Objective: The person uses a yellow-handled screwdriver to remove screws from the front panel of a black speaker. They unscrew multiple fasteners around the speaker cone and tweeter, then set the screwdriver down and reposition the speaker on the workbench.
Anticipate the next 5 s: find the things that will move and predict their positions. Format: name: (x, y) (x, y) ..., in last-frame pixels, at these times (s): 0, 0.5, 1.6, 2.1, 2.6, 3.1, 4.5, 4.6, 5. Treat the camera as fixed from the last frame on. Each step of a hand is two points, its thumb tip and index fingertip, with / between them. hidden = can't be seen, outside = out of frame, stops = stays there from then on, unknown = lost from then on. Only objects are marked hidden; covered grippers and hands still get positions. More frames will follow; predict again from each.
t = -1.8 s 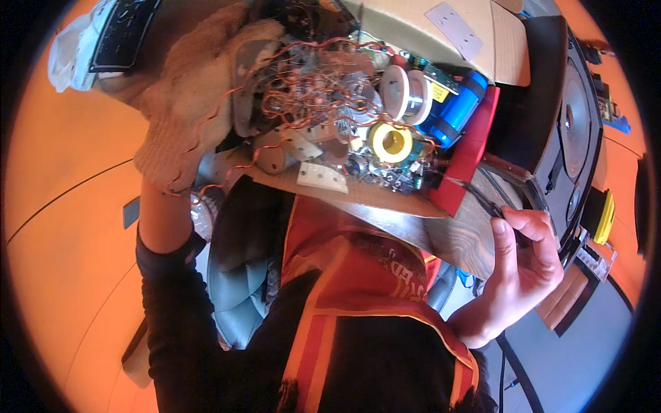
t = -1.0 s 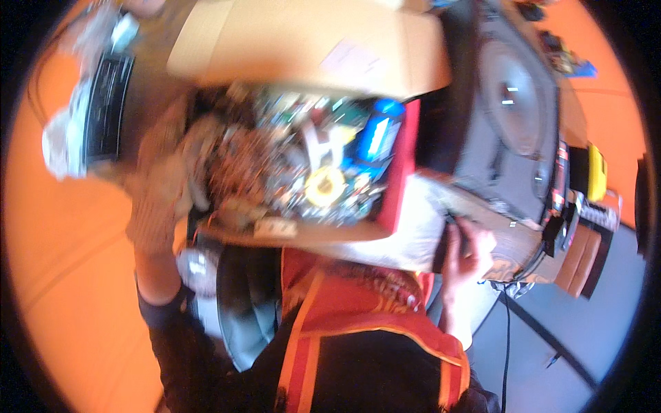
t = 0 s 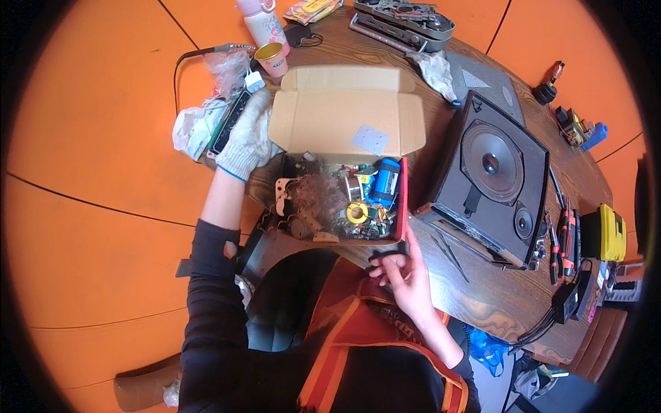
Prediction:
red and blue cardboard parts box: (341, 191) (343, 200) (306, 212) (370, 100) (609, 137) (598, 178) stops
left hand: (263, 90)/(288, 89) (284, 184)/(277, 152) (308, 282)/(268, 238) (368, 188)/(325, 123) (408, 47)/(449, 29) (264, 153)/(254, 143) (276, 183)/(282, 165) (270, 190)/(277, 172) (326, 206)/(318, 164)
right hand: (383, 260)/(404, 224) (432, 240)/(409, 225) (314, 232)/(374, 192) (399, 168)/(454, 115) (622, 162)/(617, 158) (611, 186)/(609, 186) (609, 220)/(621, 209) (603, 258)/(616, 249) (542, 314)/(555, 307)

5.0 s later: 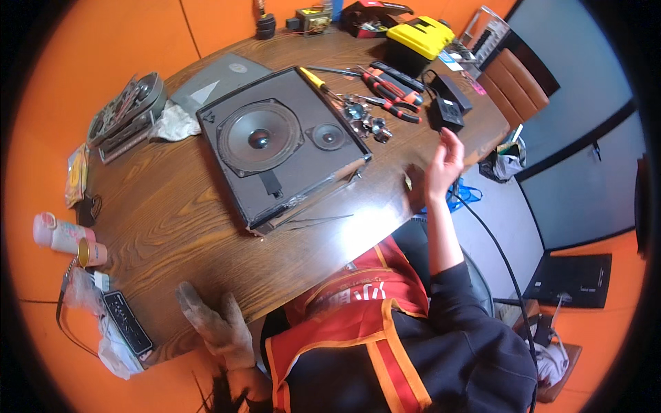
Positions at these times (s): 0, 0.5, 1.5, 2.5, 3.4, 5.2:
yellow-handled screwdriver: (318, 84) (318, 84) (318, 84) (318, 84) (318, 84) (371, 54)
thin black tweezers: (318, 221) (318, 221) (318, 221) (361, 222) (361, 88) (342, 85)
left hand: (222, 298)/(185, 285) (229, 287)/(188, 273) (215, 299)/(182, 284) (211, 309)/(179, 292) (207, 306)/(179, 296) (205, 264)/(169, 251)
right hand: (440, 145)/(442, 130) (408, 148)/(403, 137) (389, 196)/(385, 184) (379, 230)/(370, 222) (375, 97)/(369, 90) (386, 49)/(395, 44)

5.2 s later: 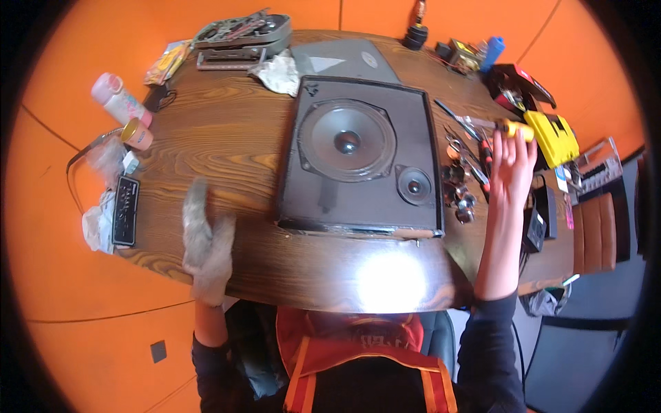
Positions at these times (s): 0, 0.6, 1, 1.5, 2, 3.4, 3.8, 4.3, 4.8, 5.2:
yellow-handled screwdriver: (504, 127) (492, 161) (489, 157) (484, 159) (484, 159) (482, 160) (481, 161) (482, 161) (494, 165) (480, 171)
left hand: (225, 217)/(200, 184) (307, 79)/(308, 67) (304, 81)/(299, 67) (314, 99)/(311, 86) (310, 97)/(303, 86) (312, 106)/(303, 89) (309, 95)/(302, 81) (310, 101)/(308, 94) (337, 142)/(343, 120) (367, 198)/(367, 180)
right hand: (517, 130)/(527, 130) (501, 167)/(494, 155) (497, 169)/(489, 154) (494, 170)/(484, 154) (495, 168)/(483, 154) (493, 168)/(483, 155) (494, 169)/(482, 155) (492, 168)/(484, 157) (507, 170)/(522, 154) (505, 176)/(526, 150)

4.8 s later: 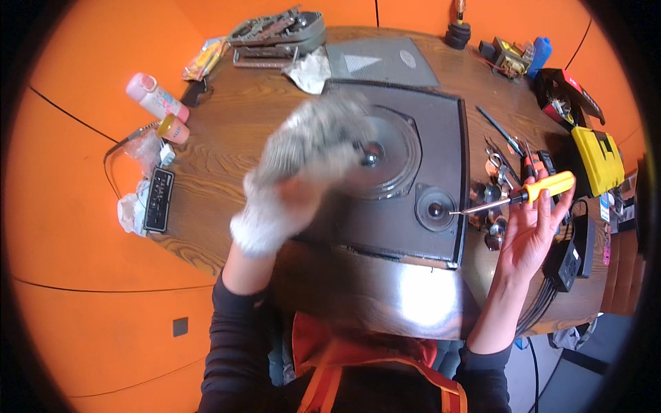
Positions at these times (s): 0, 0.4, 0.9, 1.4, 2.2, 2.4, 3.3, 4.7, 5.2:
yellow-handled screwdriver: (529, 193) (518, 200) (510, 204) (514, 203) (495, 317) (438, 295) (520, 172) (499, 272) (504, 255)
small black screw: hidden (397, 211) (403, 216) hidden hidden hidden hidden (410, 245) (411, 239)
left hand: (347, 157)/(358, 132) (383, 215)/(385, 196) (385, 220)/(387, 200) (410, 240)/(420, 222) (346, 276)/(412, 247) (373, 278)/(408, 250) (368, 284)/(385, 252) (400, 249)/(401, 223) (399, 250)/(396, 216)
right hand: (545, 196)/(565, 178) (541, 206)/(569, 176) (531, 210)/(572, 184) (537, 212)/(573, 186) (444, 305)/(488, 248) (408, 283)/(411, 253) (507, 173)/(513, 182) (514, 291)/(602, 263) (503, 259)/(582, 233)

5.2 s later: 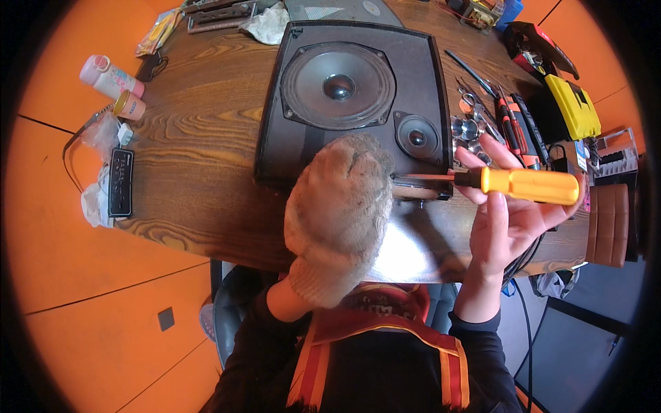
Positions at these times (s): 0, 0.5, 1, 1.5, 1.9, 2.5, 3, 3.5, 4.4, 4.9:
yellow-handled screwdriver: (498, 182) (521, 152) (515, 79) (446, 28) (456, 28) (451, 31) (448, 33) (447, 31) (441, 32) (434, 34)
small black screw: (393, 176) (437, 141) (422, 110) (412, 110) (411, 111) (401, 113) (398, 115) (397, 115) (394, 114) (391, 111)
left hand: (381, 189)/(374, 152) (385, 221)/(390, 174) (436, 282)/(459, 256) (477, 268)/(482, 250) (486, 274)/(493, 256) (491, 274)/(497, 257) stops
right hand: (498, 185)/(574, 160) (532, 163)/(564, 150) (524, 82)/(575, 51) (435, 23)/outside (442, 29)/outside (443, 33)/outside (443, 33)/outside (441, 31)/outside (435, 37)/outside (430, 32)/outside

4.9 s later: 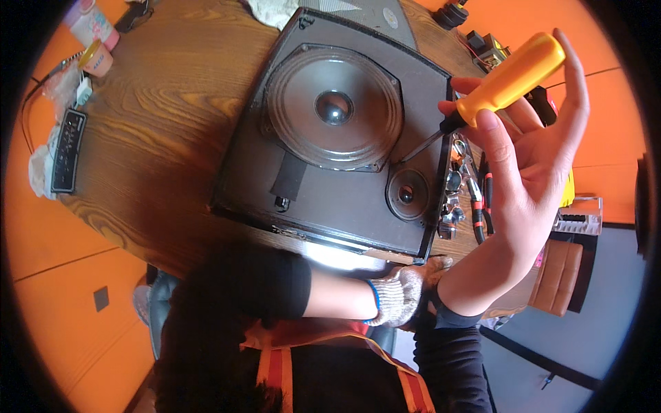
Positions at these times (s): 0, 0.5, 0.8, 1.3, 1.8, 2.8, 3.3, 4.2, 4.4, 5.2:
yellow-handled screwdriver: (483, 98) (491, 109) (486, 106) (490, 113) (491, 117) (490, 116) (486, 112) (484, 112) (481, 112) (488, 117)
left hand: (434, 313)/(447, 299) (419, 311)/(435, 299) (428, 312)/(446, 297) (425, 313)/(446, 293) (425, 313)/(439, 298) (426, 312)/(435, 297) (439, 304)/(447, 298) (423, 315)/(446, 286) (420, 318)/(447, 287) (423, 313)/(461, 281)
right hand: (489, 101)/(548, 40) (464, 112)/(556, 46) (478, 124)/(550, 51) (477, 118)/(559, 54) (459, 117)/(552, 48) (492, 124)/(555, 58) (483, 123)/(543, 50) (472, 127)/(552, 61) (481, 132)/(550, 63) (465, 132)/(544, 51)

